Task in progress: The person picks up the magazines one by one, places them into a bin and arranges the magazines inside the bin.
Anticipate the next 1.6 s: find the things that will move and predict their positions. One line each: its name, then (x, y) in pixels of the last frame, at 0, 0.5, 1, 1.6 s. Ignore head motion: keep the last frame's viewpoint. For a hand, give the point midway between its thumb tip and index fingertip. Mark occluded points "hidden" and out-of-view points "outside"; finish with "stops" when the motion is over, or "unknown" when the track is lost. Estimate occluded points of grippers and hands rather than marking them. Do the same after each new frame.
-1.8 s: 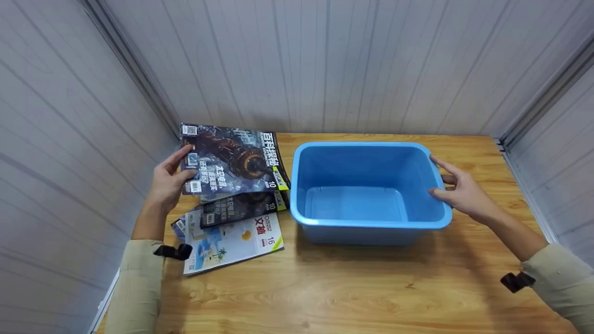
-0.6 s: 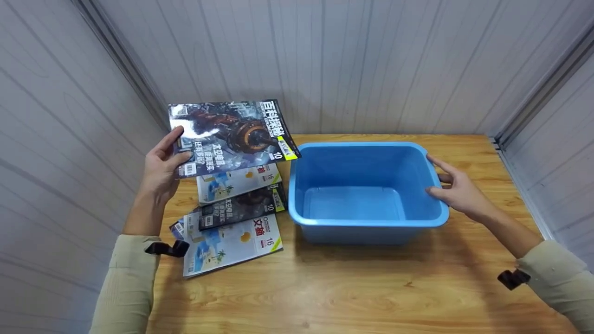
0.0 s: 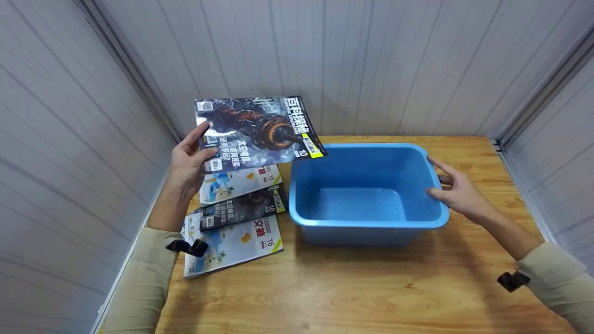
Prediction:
right hand: (424, 172) (395, 160) (366, 148) (351, 130)

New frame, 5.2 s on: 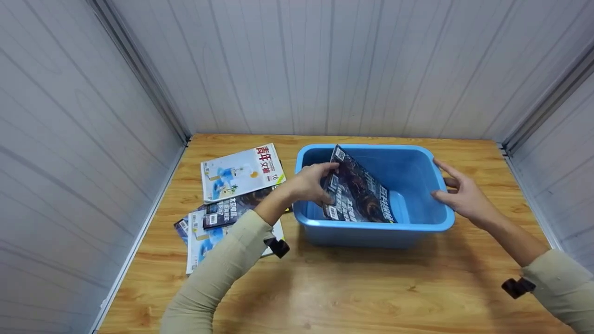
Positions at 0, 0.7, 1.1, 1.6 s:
dark-covered science magazine: (356, 190) (353, 194) (354, 206) (354, 206)

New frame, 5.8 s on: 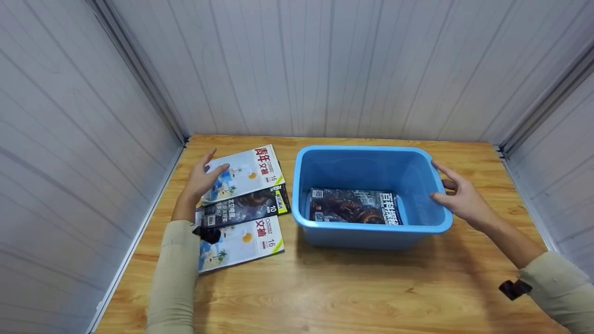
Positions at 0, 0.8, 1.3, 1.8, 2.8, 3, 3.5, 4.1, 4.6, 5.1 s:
white magazine with red title: (240, 173) (240, 173) (240, 173) (241, 173) (237, 178) (235, 179) (232, 184) stops
left hand: (219, 155) (217, 171) (223, 186) (221, 189) (212, 191) (209, 192) (204, 194) (202, 191) (202, 189) (200, 181)

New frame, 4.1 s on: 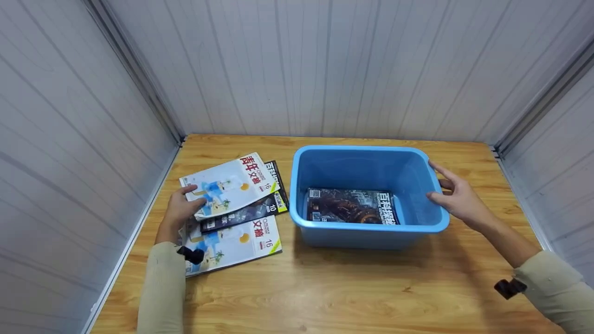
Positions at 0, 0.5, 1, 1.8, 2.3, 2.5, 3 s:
white magazine with red title: (228, 186) (228, 186) (227, 181) (226, 169) (229, 154) stops
left hand: (198, 191) (198, 189) (196, 181) (195, 176) (195, 166) stops

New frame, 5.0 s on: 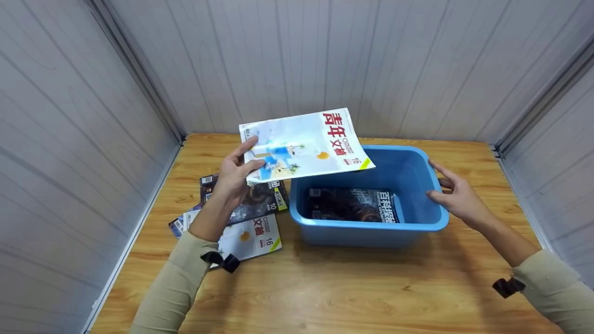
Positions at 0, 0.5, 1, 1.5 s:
right hand: (425, 174) (410, 159) (398, 149) (390, 131)

